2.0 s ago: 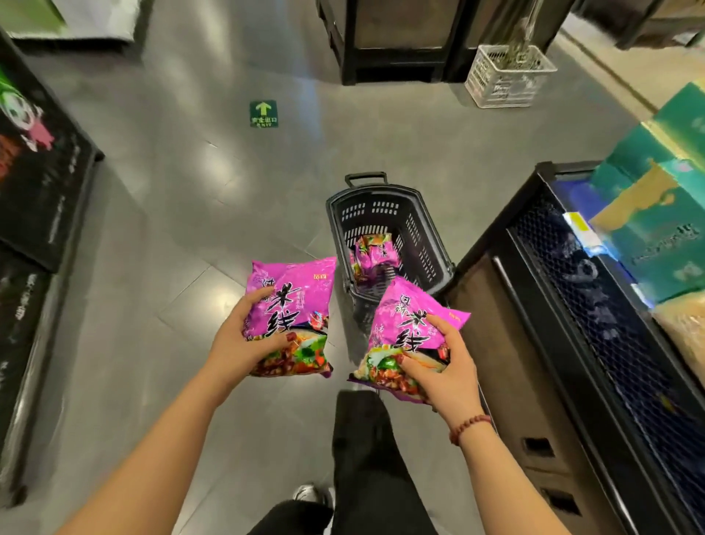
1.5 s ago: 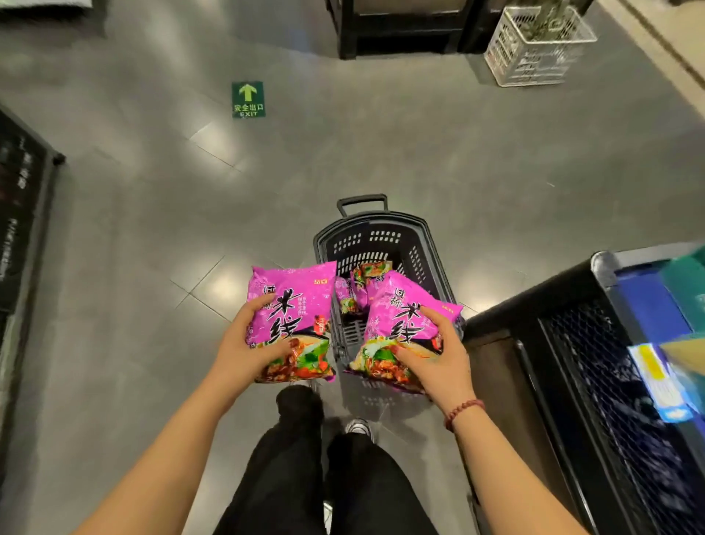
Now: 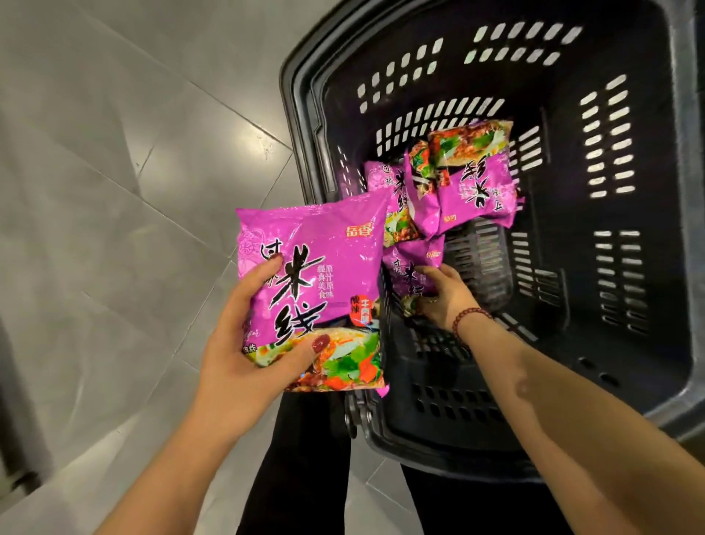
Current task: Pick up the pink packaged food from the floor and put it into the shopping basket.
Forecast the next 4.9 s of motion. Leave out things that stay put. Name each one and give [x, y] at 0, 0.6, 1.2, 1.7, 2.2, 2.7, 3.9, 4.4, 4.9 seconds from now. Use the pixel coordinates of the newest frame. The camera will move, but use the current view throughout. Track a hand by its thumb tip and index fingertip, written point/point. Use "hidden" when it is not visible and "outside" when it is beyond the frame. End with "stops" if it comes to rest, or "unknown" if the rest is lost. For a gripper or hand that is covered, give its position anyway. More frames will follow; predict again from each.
pink rice noodle packet: [412, 276] [431, 271] [431, 271] [431, 271] hidden hidden hidden hidden hidden
pink rice noodle packet: [316, 296] [483, 254] [469, 272] [478, 269] [478, 269] hidden hidden hidden hidden
left hand: [314, 347]/[287, 267] [461, 310]/[457, 209] [363, 274]/[339, 213] [372, 290]/[357, 216] unknown
right hand: [419, 301]/[416, 272] [494, 300]/[506, 262] [469, 284]/[486, 267] [511, 317]/[532, 284] outside unknown

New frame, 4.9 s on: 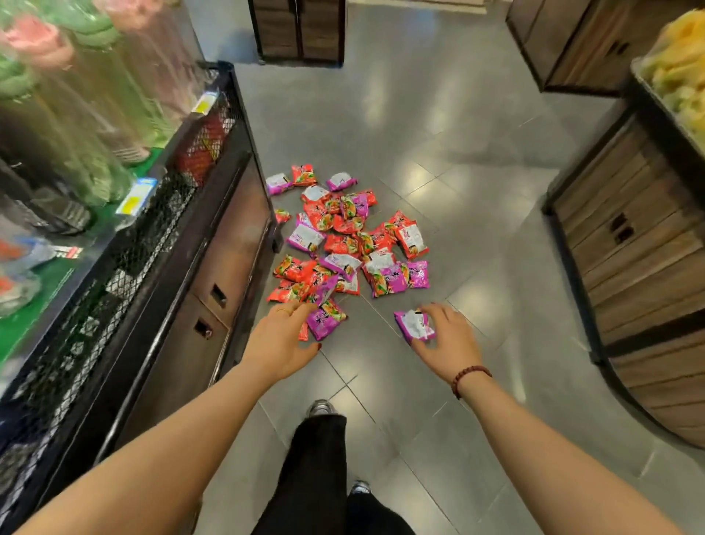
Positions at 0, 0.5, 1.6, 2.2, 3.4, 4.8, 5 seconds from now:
pink rice noodle packet: [321, 291] [321, 291] [321, 291] [314, 300] [285, 309] [319, 499] outside
pink rice noodle packet: [325, 320] [325, 320] [325, 320] hidden [321, 287] [268, 394] outside
left hand: [320, 343]/[314, 303] [320, 249]/[317, 232] [306, 301]/[298, 296] [308, 293]/[296, 285] [284, 304]/[277, 306] [353, 473]/[316, 519] outside
right hand: [410, 338]/[419, 311] [394, 262]/[403, 245] [318, 288]/[326, 292] [318, 292]/[319, 295] [319, 289]/[324, 286] [283, 377]/[270, 389] outside

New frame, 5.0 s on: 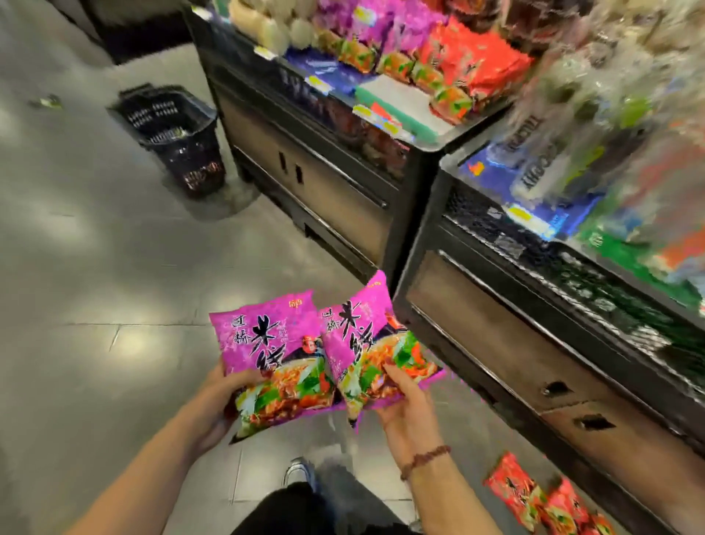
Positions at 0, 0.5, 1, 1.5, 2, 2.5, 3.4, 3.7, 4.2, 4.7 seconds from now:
pink rice noodle packet: [275, 362] [136, 285] [117, 149] [90, 102] [65, 56] [75, 39] [133, 102] [142, 110] [154, 116] [170, 142]
pink rice noodle packet: [374, 347] [217, 246] [188, 145] [152, 103] [125, 64] [142, 50] [185, 132] [196, 148] [191, 137] [191, 137]
left hand: [269, 385]/[268, 354] [140, 295]/[144, 290] [130, 158]/[116, 162] [98, 107]/[85, 110] [74, 64]/[66, 70] [83, 54]/[73, 52] [142, 116]/[136, 120] [150, 128]/[142, 123] [149, 120]/[143, 116] [142, 137]/[136, 131]
right hand: [377, 362]/[377, 355] [218, 256]/[243, 261] [203, 151]/[207, 155] [158, 103]/[164, 110] [135, 66]/[136, 66] [147, 48]/[156, 51] [188, 129]/[191, 129] [200, 144]/[203, 145] [170, 132]/[175, 134] [186, 155]/[192, 156]

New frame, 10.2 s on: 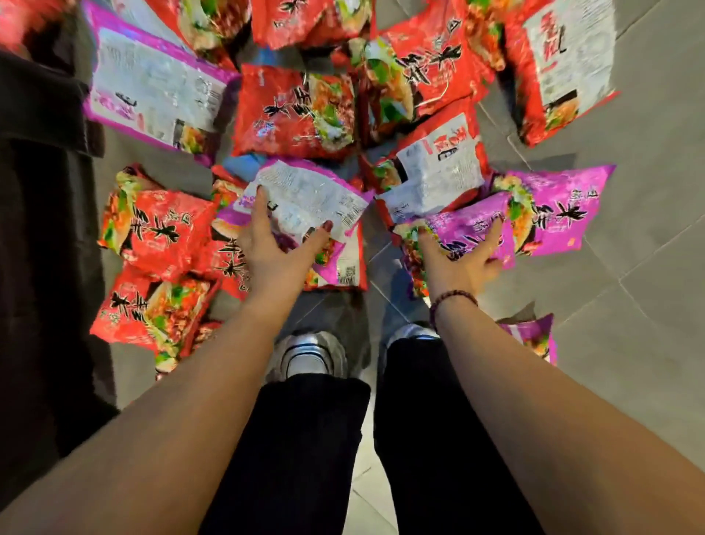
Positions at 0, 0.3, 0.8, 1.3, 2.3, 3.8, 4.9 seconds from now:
pink rice noodle packet: [454, 240] [459, 241] [504, 212] hidden hidden hidden outside
left hand: [333, 220]/[267, 187] [320, 215]/[254, 185] [300, 265]/[246, 181] unknown
right hand: [422, 229]/[496, 219] [422, 230]/[496, 222] [453, 263]/[562, 139] unknown

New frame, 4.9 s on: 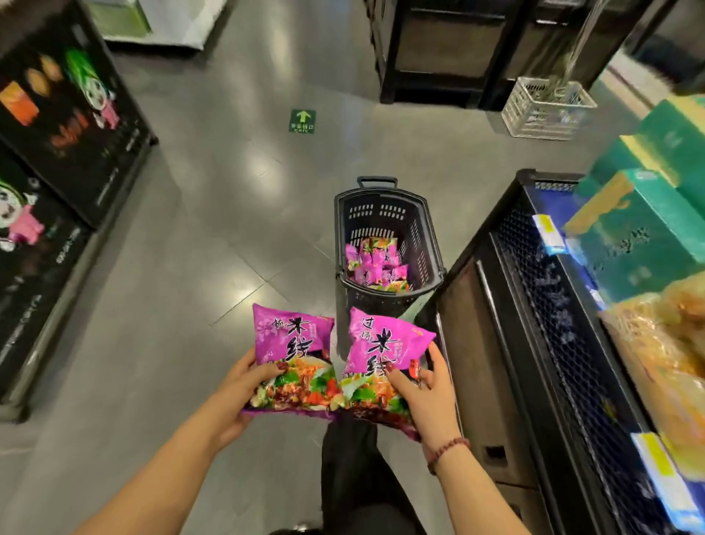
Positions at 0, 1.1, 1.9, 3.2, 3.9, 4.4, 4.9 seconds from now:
pink rice noodle packet: [293, 362] [361, 192] [372, 265] [379, 255] hidden hidden hidden
pink rice noodle packet: [382, 370] [420, 211] [400, 270] [400, 256] hidden hidden hidden
left hand: [287, 379]/[286, 352] [356, 192]/[347, 167] [374, 269]/[363, 255] [374, 257]/[374, 247] [436, 221]/[451, 220] [464, 473]/[511, 495] outside
right hand: [385, 371]/[421, 338] [420, 208]/[445, 202] [397, 275]/[409, 259] [399, 262]/[404, 252] [442, 261]/[469, 260] outside outside

